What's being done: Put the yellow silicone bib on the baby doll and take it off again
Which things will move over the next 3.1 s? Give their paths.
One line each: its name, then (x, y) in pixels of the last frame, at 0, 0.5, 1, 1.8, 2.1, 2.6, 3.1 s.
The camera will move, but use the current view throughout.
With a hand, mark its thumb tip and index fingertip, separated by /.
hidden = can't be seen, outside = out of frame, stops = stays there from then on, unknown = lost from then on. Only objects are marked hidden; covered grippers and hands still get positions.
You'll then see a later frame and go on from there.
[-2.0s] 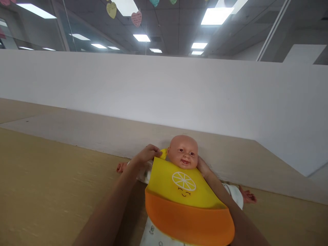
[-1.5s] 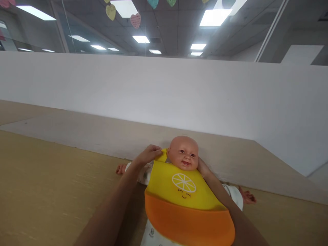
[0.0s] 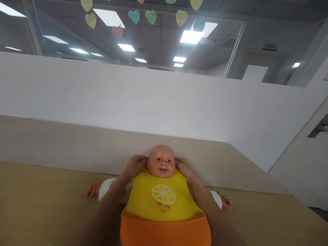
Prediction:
yellow silicone bib with orange pocket: (165, 210) (164, 207) (163, 206) (163, 205) (163, 205) (163, 203) (162, 199)
left hand: (147, 164)/(151, 166) (147, 161)/(149, 168) (148, 164)/(150, 170) (148, 162)/(150, 168) (148, 164)/(150, 168) (146, 165)/(147, 165) (145, 171)/(143, 173)
right hand: (170, 165)/(168, 162) (170, 166)/(167, 165) (172, 167)/(167, 168) (173, 168)/(169, 167) (173, 169)/(168, 168) (177, 169)/(175, 167) (180, 178)/(179, 174)

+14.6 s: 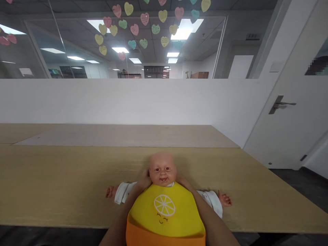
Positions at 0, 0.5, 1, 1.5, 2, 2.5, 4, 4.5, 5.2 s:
yellow silicone bib with orange pocket: (165, 216) (165, 216) (164, 217) (164, 212) (164, 210) (164, 210) (165, 211) (163, 209) (165, 219)
left hand: (159, 177)/(161, 176) (158, 180)/(161, 177) (154, 177)/(159, 170) (154, 174)/(157, 167) (154, 170)/(153, 166) unknown

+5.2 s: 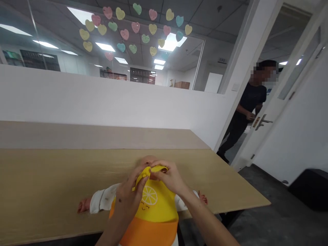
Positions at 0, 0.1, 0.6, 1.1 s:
yellow silicone bib with orange pocket: (149, 208) (147, 209) (159, 200) (191, 148)
left hand: (147, 178)/(145, 167) (148, 177)/(146, 167) (121, 181)/(119, 179) (122, 212)/(120, 212)
right hand: (150, 171)/(149, 169) (152, 171)/(151, 171) (169, 148)/(172, 152) (191, 122)/(194, 125)

